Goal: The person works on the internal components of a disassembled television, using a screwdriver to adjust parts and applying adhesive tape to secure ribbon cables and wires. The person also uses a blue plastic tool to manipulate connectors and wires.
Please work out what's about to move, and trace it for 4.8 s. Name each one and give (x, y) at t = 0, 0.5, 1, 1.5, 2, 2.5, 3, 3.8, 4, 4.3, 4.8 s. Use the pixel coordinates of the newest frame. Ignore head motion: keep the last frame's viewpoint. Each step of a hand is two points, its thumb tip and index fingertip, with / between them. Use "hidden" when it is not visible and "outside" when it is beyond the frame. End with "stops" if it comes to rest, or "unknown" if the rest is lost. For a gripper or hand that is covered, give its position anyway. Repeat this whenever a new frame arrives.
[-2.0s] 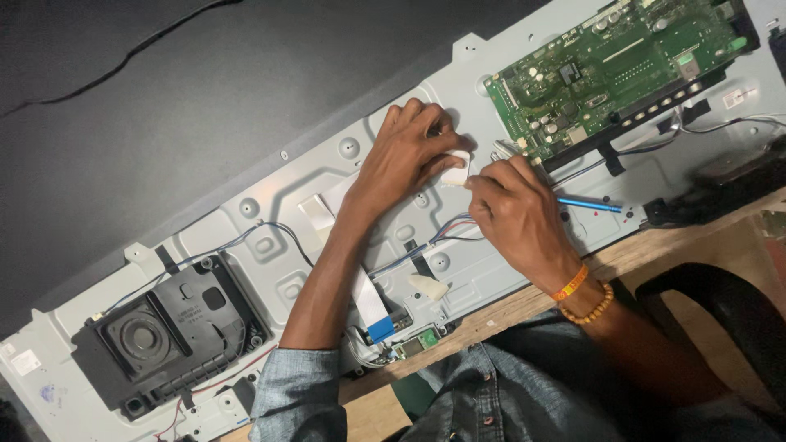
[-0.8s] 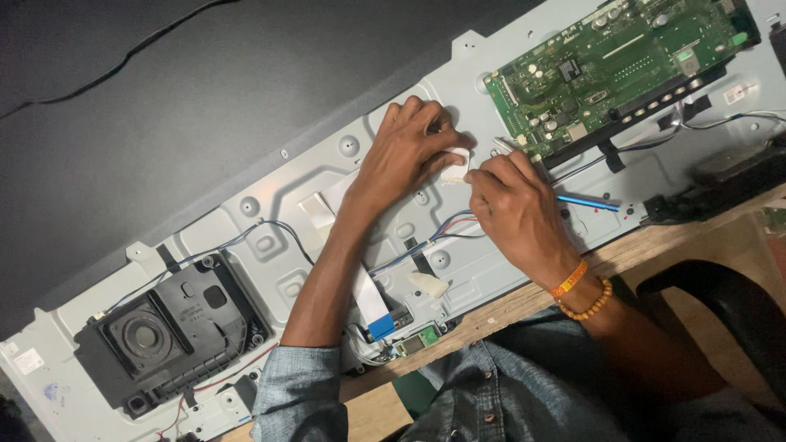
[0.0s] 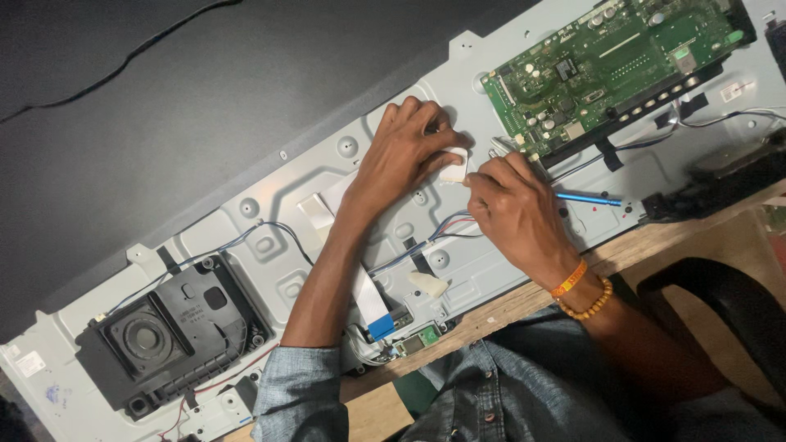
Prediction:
white flat ribbon cable: (458, 155) (458, 155) (457, 154) (457, 154) (456, 154) (455, 155) (461, 149) (414, 137) (409, 136) (411, 122) (410, 120)
blue pen-shaped tool: (564, 195) (567, 198) (565, 195) (567, 199) (564, 197) (570, 199) (576, 174) (564, 208) (564, 213) (551, 190) (530, 200)
left hand: (463, 168)/(468, 144) (462, 168)/(468, 144) (463, 168)/(468, 145) (463, 168)/(468, 144) (461, 168)/(467, 145) (460, 166)/(467, 142) (465, 148)/(459, 113) (407, 138)/(414, 116) (402, 113)/(408, 87) (407, 118)/(414, 92) (404, 137)/(397, 114)
right hand: (476, 195)/(470, 183) (478, 190)/(472, 178) (476, 194)/(470, 182) (479, 191)/(471, 178) (477, 196)/(472, 182) (478, 183)/(473, 170) (542, 153)/(541, 137) (537, 173)/(523, 161) (532, 173)/(518, 164) (519, 149)/(504, 143) (446, 133)/(430, 125)

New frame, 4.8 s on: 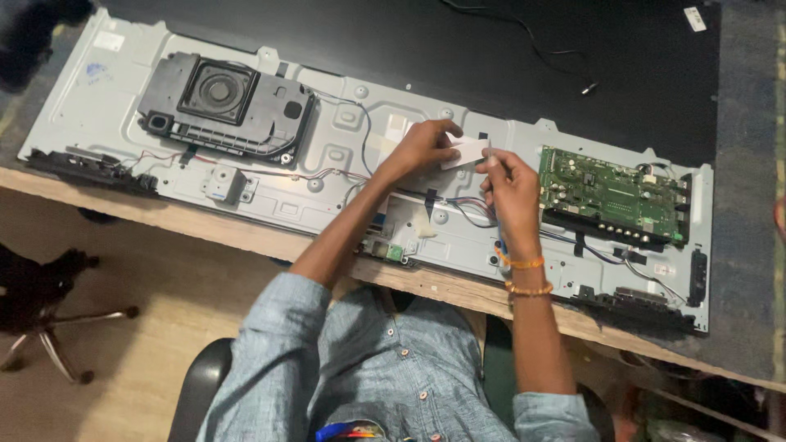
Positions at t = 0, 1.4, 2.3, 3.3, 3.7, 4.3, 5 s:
white flat ribbon cable: (467, 150) (462, 166) (458, 166) stops
blue pen-shaped tool: (500, 246) (485, 238) (483, 244) (476, 244) (474, 244) stops
left hand: (456, 155)/(462, 141) (441, 178)/(437, 163) (438, 177)/(430, 164) (432, 177)/(424, 165) (431, 177)/(422, 164) (428, 179)/(416, 167) (429, 180)/(415, 168)
right hand: (488, 161)/(481, 154) (444, 195)/(441, 183) (440, 201)/(439, 186) (430, 202)/(428, 187) (430, 200)/(430, 182) (425, 202)/(425, 185) (425, 202)/(426, 188)

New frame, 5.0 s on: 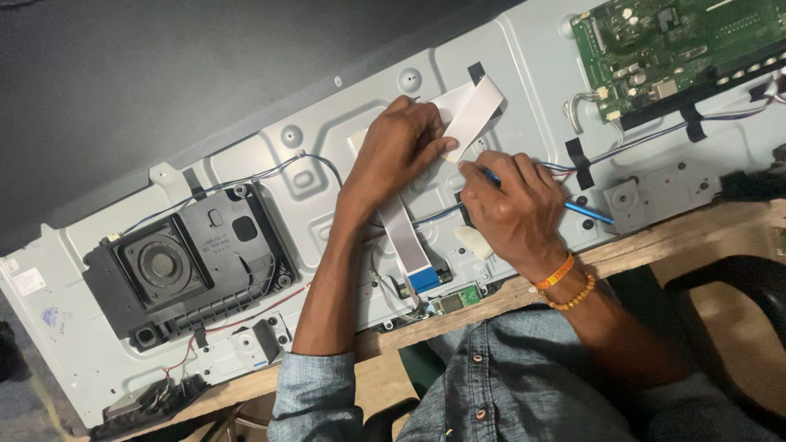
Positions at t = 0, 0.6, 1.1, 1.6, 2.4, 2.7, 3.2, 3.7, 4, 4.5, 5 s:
blue pen-shaped tool: (571, 206) (570, 206) (569, 207) (567, 206) (568, 202) (567, 200) (566, 202) (564, 204) (577, 217) (585, 230) (583, 229)
left hand: (457, 146)/(431, 141) (456, 145)/(430, 140) (456, 146)/(430, 141) (455, 146)/(430, 142) (455, 143)/(430, 142) (447, 138)/(437, 136) (446, 141)/(445, 126) (451, 144)/(450, 118) (452, 137)/(453, 120) (466, 140)/(475, 103) (466, 137)/(479, 120)
right hand: (473, 179)/(463, 164) (471, 177)/(462, 161) (469, 179)/(460, 160) (471, 180)/(460, 163) (471, 177)/(462, 166) (474, 171)/(466, 161) (474, 173)/(466, 162) (471, 179)/(461, 169) (483, 193)/(469, 180) (488, 211)/(476, 200) (486, 216)/(473, 205)

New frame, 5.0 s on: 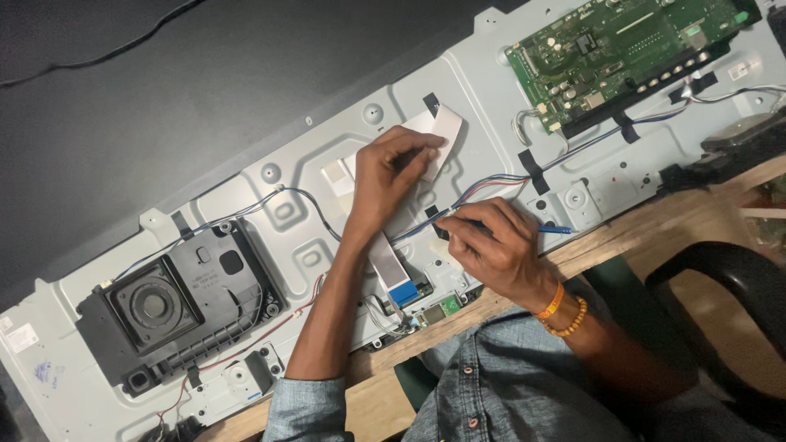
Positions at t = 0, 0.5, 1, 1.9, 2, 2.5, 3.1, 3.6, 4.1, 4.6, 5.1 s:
blue pen-shaped tool: (545, 228) (542, 224) (545, 214) (528, 206) (529, 206) stops
left hand: (431, 157)/(440, 141) (412, 158)/(420, 145) (427, 167)/(435, 156) stops
right hand: (458, 228)/(443, 218) (459, 208)/(446, 198) (454, 197)/(446, 183) (444, 190)/(426, 177) (444, 192)/(425, 177) (445, 194)/(425, 181) (443, 193)/(427, 180) stops

